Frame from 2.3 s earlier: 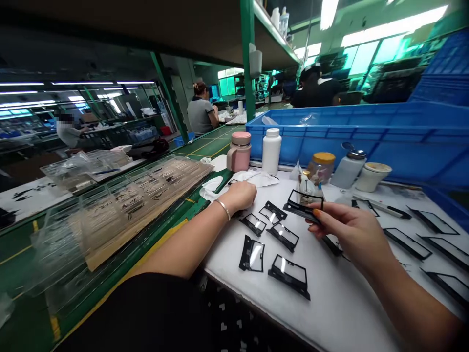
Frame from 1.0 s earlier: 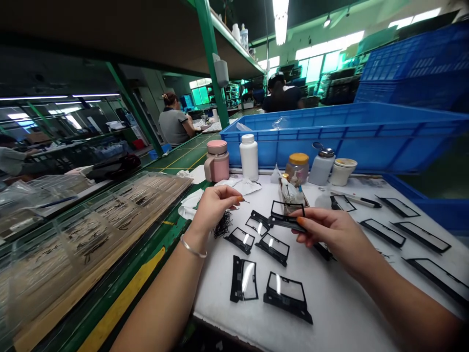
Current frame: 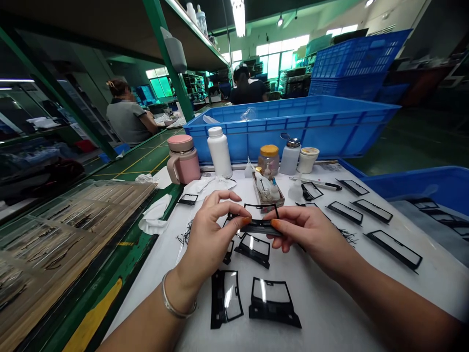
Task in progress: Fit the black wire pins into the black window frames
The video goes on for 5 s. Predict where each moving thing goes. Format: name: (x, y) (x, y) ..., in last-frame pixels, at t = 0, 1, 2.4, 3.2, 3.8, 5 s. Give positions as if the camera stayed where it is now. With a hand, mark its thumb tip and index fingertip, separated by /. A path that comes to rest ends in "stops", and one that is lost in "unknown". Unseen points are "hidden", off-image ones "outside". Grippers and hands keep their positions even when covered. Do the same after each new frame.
black window frame: (260, 219) (262, 215) (262, 221) (266, 225) (269, 224) (270, 226)
left hand: (248, 214)/(251, 217) (249, 213)/(249, 215) (248, 217)/(251, 219) (252, 222)/(256, 225) (252, 223)/(256, 224) (253, 225)/(258, 229)
right hand: (270, 221)/(263, 223) (269, 217)/(264, 218) (266, 226)/(262, 232) (262, 232)/(262, 236) (265, 233)/(265, 239) (266, 235)/(264, 237)

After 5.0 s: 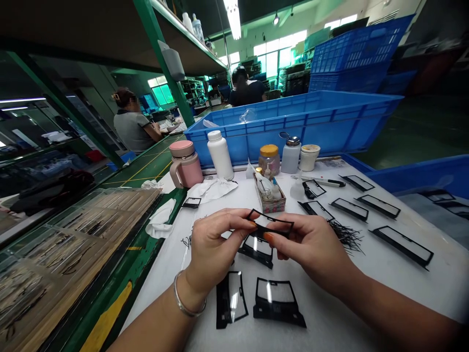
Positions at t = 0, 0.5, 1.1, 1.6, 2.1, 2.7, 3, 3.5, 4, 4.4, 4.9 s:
left hand: (252, 226)/(257, 230) (256, 227)/(259, 227) (254, 228)/(257, 229) (255, 226)/(254, 226) (256, 225)/(255, 227) (256, 227)/(256, 228) (256, 228)/(257, 230) (259, 230)/(253, 223) stops
right hand: (265, 235)/(264, 238) (266, 233)/(266, 238) (263, 232)/(262, 235) (262, 232)/(261, 233) (264, 233)/(262, 234) (266, 232)/(267, 239) (268, 233)/(269, 245) (266, 236)/(271, 247) (267, 236)/(263, 241) (266, 236)/(264, 243) (263, 235)/(268, 247)

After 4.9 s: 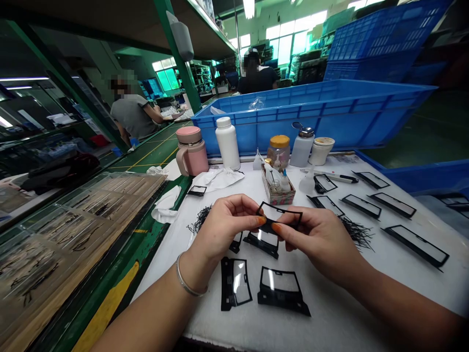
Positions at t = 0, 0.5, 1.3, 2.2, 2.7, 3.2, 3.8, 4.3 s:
black window frame: (278, 218) (278, 217) (271, 222) (271, 223) (268, 220) stops
left hand: (268, 221)/(261, 214) (268, 220)/(260, 215) (270, 225)/(269, 205) (271, 229)/(268, 211) (267, 226)/(264, 207) (267, 223)/(259, 206) stops
right hand: (273, 225)/(278, 238) (275, 226)/(278, 236) (279, 216)/(277, 237) (279, 217)/(280, 242) (277, 217)/(273, 237) (280, 231)/(265, 231) stops

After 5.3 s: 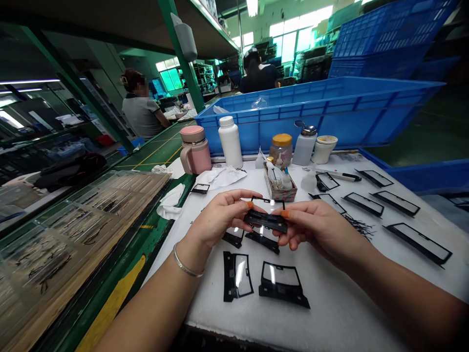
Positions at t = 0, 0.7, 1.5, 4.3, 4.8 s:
black window frame: (267, 214) (192, 198) (194, 203) (192, 207) (192, 207)
left hand: (254, 204)/(261, 197) (182, 189)/(186, 188) (190, 196)/(185, 199) (279, 262)/(281, 250) (295, 318)/(294, 274)
right hand: (278, 213)/(269, 221) (280, 208)/(275, 209) (282, 208)/(276, 210) unknown

